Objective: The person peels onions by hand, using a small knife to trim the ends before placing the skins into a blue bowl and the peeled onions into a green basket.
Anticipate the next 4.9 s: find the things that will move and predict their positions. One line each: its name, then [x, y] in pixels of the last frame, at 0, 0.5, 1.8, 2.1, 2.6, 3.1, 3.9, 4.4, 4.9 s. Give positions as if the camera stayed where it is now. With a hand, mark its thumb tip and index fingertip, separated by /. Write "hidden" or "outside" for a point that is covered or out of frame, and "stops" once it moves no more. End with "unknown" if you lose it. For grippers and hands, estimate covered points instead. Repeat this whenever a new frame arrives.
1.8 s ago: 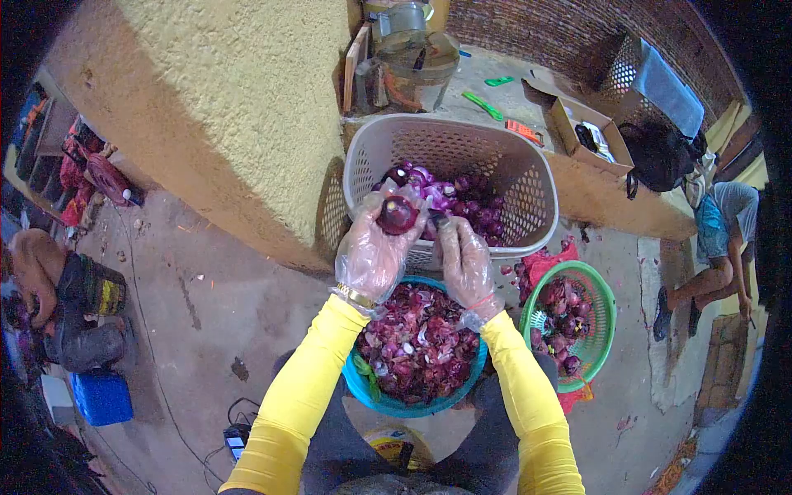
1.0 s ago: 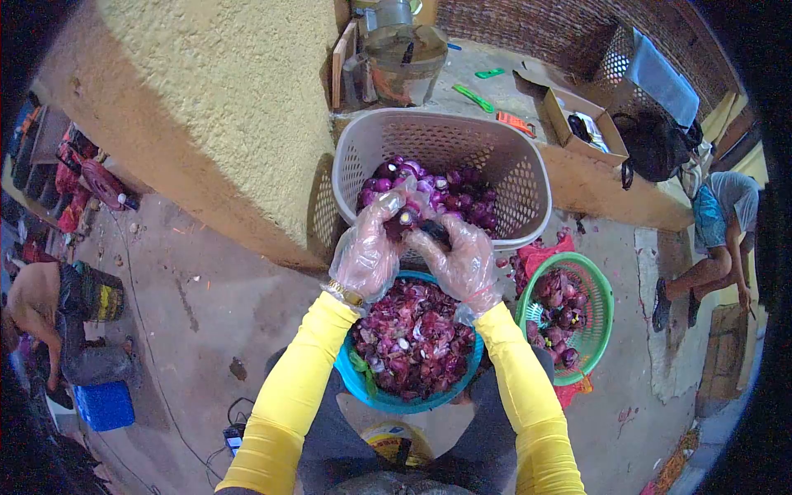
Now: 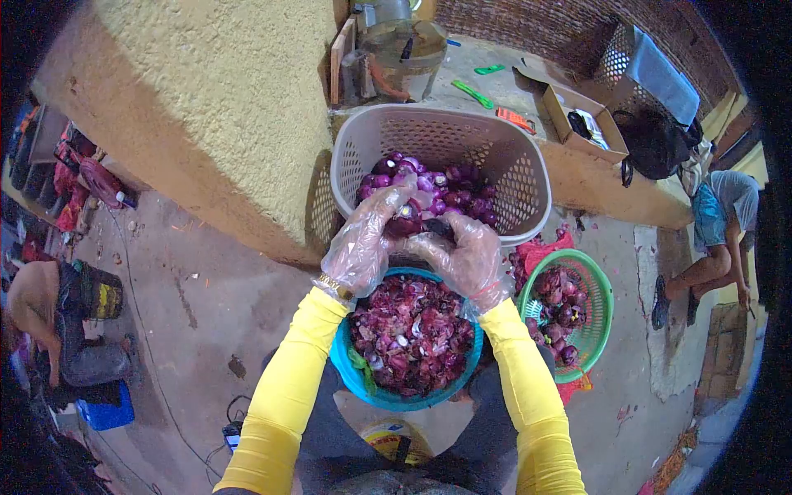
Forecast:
small blue-handled knife: [438, 228] [436, 232] [425, 265] [443, 236] stops
left hand: [409, 240]/[413, 185] [413, 239]/[427, 189] [398, 221]/[411, 199] [407, 251]/[415, 199] [416, 243]/[424, 203] stops
right hand: [410, 247]/[430, 223] [414, 244]/[435, 231] [406, 275]/[417, 255] [414, 254]/[441, 232] [413, 252]/[427, 233] [412, 253]/[436, 232] [412, 248]/[427, 232] [413, 249]/[435, 229] [413, 247]/[433, 227]

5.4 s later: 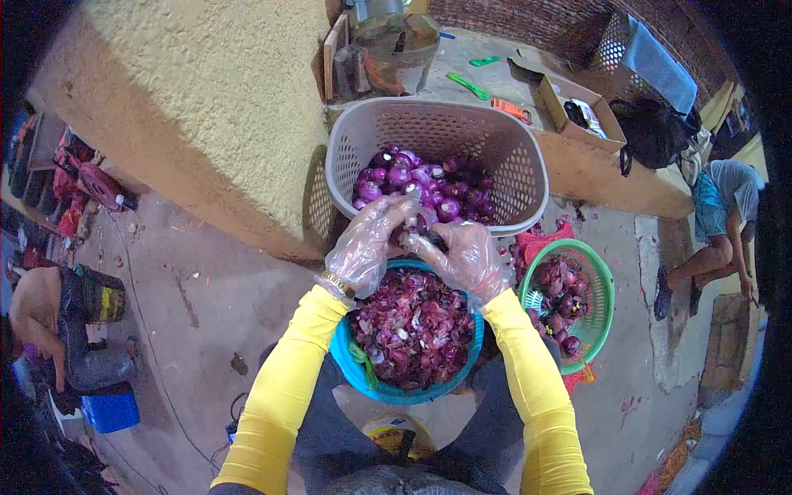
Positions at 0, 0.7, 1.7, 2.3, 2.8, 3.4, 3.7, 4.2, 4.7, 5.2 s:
glossy purple onion: [406, 229] [394, 232] [400, 233] [375, 220] [383, 220] [398, 213] [395, 210] [397, 209] [375, 207] [377, 206]
small blue-handled knife: [433, 239] [416, 264] [425, 243] [400, 297] [407, 279] [435, 220] [430, 220] [435, 217] [408, 220] [405, 228]
left hand: [404, 240]/[419, 198] [396, 198]/[412, 200] [388, 192]/[417, 217] [344, 181]/[378, 196] [361, 186]/[391, 192] [392, 193]/[408, 172] [385, 197]/[401, 163] [376, 186]/[403, 173] [379, 197]/[385, 185] [346, 176]/[393, 174]
right hand: [409, 245]/[423, 238] [394, 275]/[409, 265] [403, 254]/[408, 216] [380, 317]/[411, 297] [389, 309]/[418, 283] [409, 229]/[415, 214] [413, 227]/[412, 216] [415, 223]/[413, 212] [410, 231]/[402, 198] [402, 236]/[398, 201]

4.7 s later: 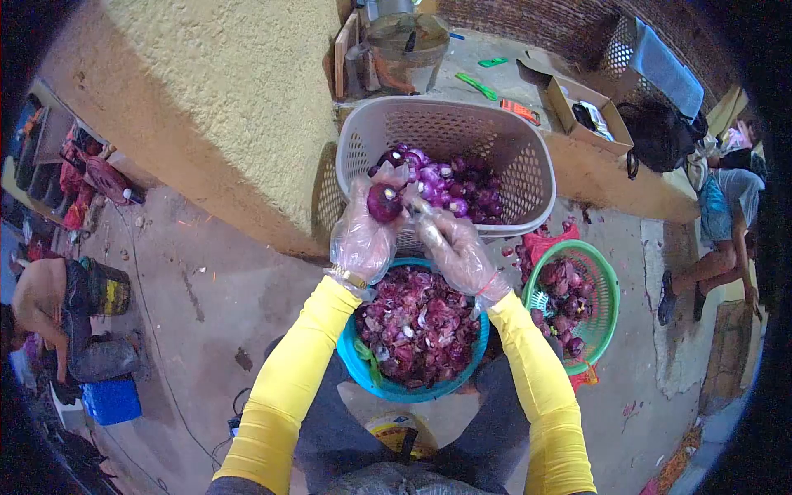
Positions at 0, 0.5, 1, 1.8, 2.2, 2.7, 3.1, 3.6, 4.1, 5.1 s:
glossy purple onion: [385, 203] [387, 202] [385, 206] [393, 216] [387, 215] [383, 221] [375, 219] [387, 226] [388, 227] [395, 228]
small blue-handled knife: [417, 217] [414, 225] [434, 204] [442, 219] [444, 218] [437, 220] [437, 229] [424, 235] [424, 240] [432, 234]
left hand: [389, 194]/[395, 182] [357, 172]/[404, 170] [399, 199]/[400, 185] [371, 177]/[409, 186] [355, 179]/[382, 180] [356, 186]/[393, 186] [346, 184]/[373, 182] [366, 184]/[397, 192] [370, 186]/[396, 192] [390, 191]/[405, 191]
right hand: [419, 227]/[411, 195] [412, 233]/[408, 198] [443, 204]/[431, 211] [408, 232]/[419, 207] [423, 218]/[429, 207] [407, 234]/[413, 211] [417, 231]/[419, 219] [402, 245]/[411, 224] [398, 246]/[404, 223] [407, 243]/[421, 225]

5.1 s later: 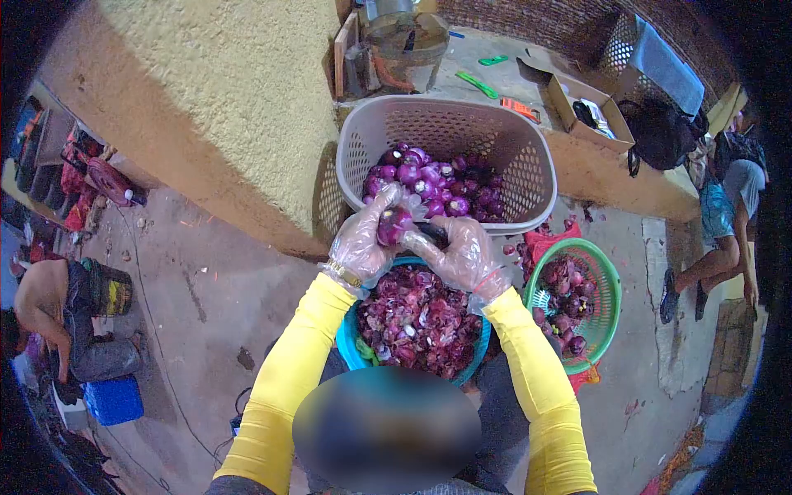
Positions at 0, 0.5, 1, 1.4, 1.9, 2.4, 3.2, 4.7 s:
glossy purple onion: [395, 226] [390, 228] [404, 225] [443, 200] hidden hidden hidden hidden
small blue-handled knife: [432, 233] [434, 225] [427, 229] [450, 243] [466, 228] [598, 281] [570, 288] [440, 254]
left hand: [390, 190]/[404, 189] [389, 196]/[396, 179] [387, 178]/[418, 178] [354, 182]/[373, 178] [363, 185]/[382, 181] [355, 196]/[376, 191] [362, 203]/[380, 198] [424, 279]/[413, 237]
right hand: [407, 242]/[421, 224] [397, 245]/[408, 224] [395, 229]/[398, 213] [455, 189]/[435, 202] [466, 190]/[454, 190] [585, 277]/[590, 274] [551, 296]/[567, 288] [448, 253]/[422, 252]

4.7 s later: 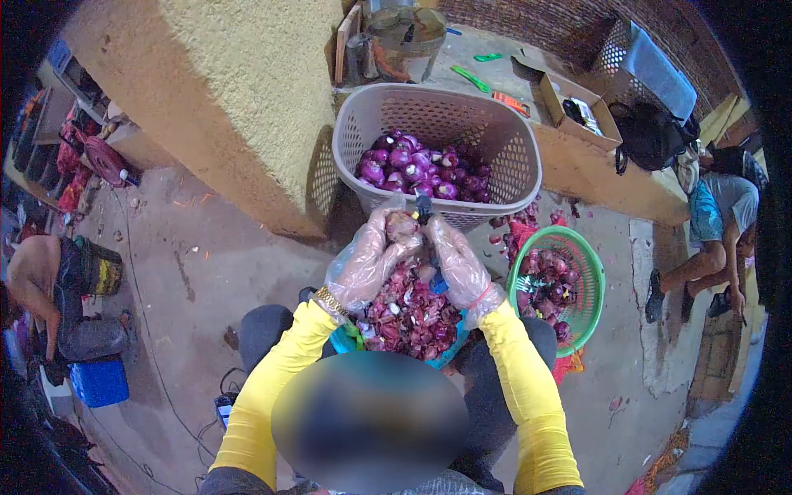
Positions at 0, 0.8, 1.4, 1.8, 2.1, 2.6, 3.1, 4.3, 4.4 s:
small blue-handled knife: [426, 223] [455, 243] [446, 244] [439, 245] [429, 244] [427, 253] [422, 253] [429, 197] [426, 196]
onion with brownish papery skin: [401, 228] [397, 214] [410, 226] [407, 228] [408, 230] [405, 238] [402, 240] [381, 214] [380, 212]
left hand: [411, 244]/[402, 206] [403, 229]/[387, 188] [417, 245]/[414, 193] [416, 245]/[412, 197] [417, 246]/[415, 200] [409, 255]/[413, 206] [409, 254]/[407, 209] [362, 188]/[380, 194] [359, 185]/[376, 190]
right hand: [434, 221]/[409, 221] [461, 271]/[465, 231] [460, 274]/[465, 230] [449, 277]/[455, 231] [436, 277]/[448, 229] [435, 289]/[445, 236] [431, 289]/[439, 240] [441, 213]/[432, 224] [441, 212]/[431, 225]

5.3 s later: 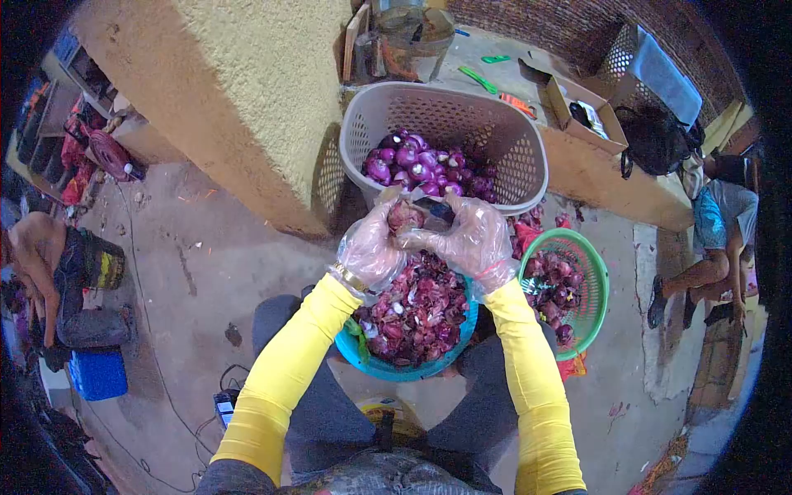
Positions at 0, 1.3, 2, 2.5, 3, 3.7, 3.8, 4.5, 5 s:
small blue-handled knife: [436, 210] [430, 228] [426, 230] [424, 237] [409, 238] [404, 233] [408, 230] [412, 224] [405, 227]
onion with brownish papery skin: [405, 219] [406, 231] [404, 231] [403, 238] [387, 227] [382, 222] [385, 220] [389, 214] [384, 219]
left hand: [393, 191]/[413, 192] [403, 207]/[413, 206] [393, 209]/[407, 205] [399, 204]/[415, 212] [370, 191]/[387, 193] [357, 198]/[386, 192] [358, 190]/[390, 187] [356, 181]/[407, 180] [359, 184]/[410, 181]
right hand: [404, 242]/[436, 207] [401, 254]/[421, 211] [398, 254]/[417, 215] [398, 262]/[409, 214] [382, 251]/[405, 217] [378, 244]/[403, 224] [380, 237]/[404, 221] [383, 230]/[399, 213] [375, 234]/[400, 221]

